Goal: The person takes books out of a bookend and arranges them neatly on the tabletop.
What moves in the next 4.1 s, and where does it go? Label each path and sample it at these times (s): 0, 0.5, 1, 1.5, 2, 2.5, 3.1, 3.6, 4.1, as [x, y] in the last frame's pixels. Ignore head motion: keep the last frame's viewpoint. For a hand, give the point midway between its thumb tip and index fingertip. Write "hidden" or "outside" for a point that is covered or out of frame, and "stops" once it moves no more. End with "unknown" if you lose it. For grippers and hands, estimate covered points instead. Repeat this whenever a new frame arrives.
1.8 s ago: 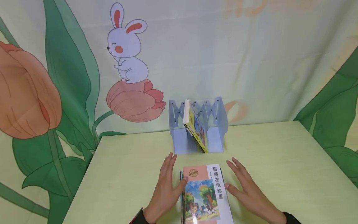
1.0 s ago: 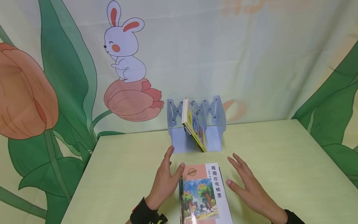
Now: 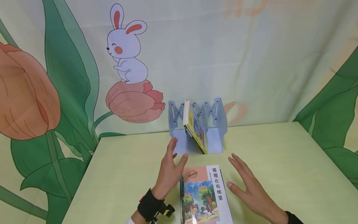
left hand: [177, 141] [177, 137] [178, 133] [178, 130] [180, 127] [181, 125] [182, 124] stops

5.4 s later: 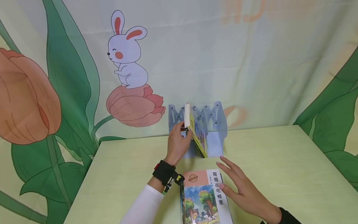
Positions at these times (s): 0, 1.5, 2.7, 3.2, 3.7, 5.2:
dark Sherlock Holmes book: [186, 130] [187, 130] [186, 131] [185, 130] [184, 128] [181, 124]
left hand: [184, 124] [183, 127] [180, 124] [178, 123] [176, 122] [173, 118]

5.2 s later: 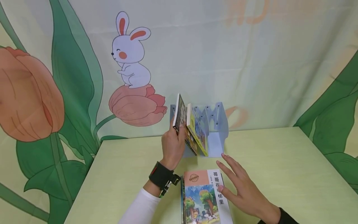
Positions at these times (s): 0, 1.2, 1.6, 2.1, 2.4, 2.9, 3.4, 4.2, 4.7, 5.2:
dark Sherlock Holmes book: [183, 124] [182, 121] [181, 118] [179, 116] [178, 114] [173, 112] [170, 110] [170, 112] [177, 123] [181, 127]
left hand: [175, 118] [172, 116] [170, 116] [169, 117] [168, 116] [163, 115] [159, 116] [158, 121] [161, 127] [164, 133]

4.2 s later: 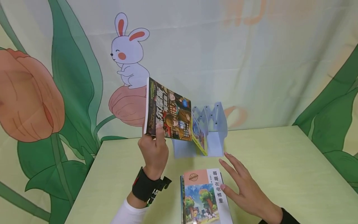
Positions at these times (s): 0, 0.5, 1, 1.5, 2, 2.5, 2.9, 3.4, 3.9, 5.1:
dark Sherlock Holmes book: [169, 112] [176, 122] [180, 127] [186, 135] [190, 144] [196, 154] [198, 162] [197, 169] [198, 170] [199, 173]
left hand: [157, 121] [160, 127] [163, 133] [169, 138] [173, 145] [177, 153] [179, 160] [178, 165] stops
right hand: [212, 166] [212, 165] [212, 164] [214, 160] [215, 157] [216, 157] [214, 157] [211, 159] stops

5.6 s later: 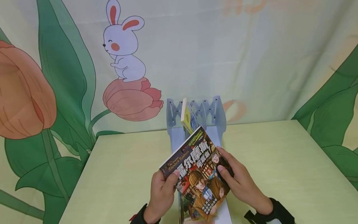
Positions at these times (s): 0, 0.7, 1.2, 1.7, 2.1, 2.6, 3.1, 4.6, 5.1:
dark Sherlock Holmes book: [197, 174] [198, 174] [199, 175] [198, 179] [199, 182] [200, 180] [201, 178] [202, 190] [203, 192]
left hand: [177, 160] [176, 158] [175, 155] [171, 153] [172, 152] [174, 150] [172, 148] [176, 157] [177, 160]
right hand: [210, 152] [210, 153] [211, 153] [209, 156] [208, 161] [211, 159] [211, 159] [208, 163] [207, 166]

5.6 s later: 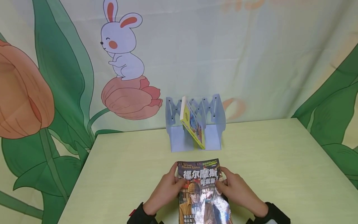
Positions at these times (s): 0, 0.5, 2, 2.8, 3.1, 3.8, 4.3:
left hand: [178, 162] [178, 165] [179, 167] [175, 160] [176, 160] [180, 158] [180, 149]
right hand: [207, 167] [208, 169] [209, 170] [209, 160] [209, 156] [207, 160] [206, 161]

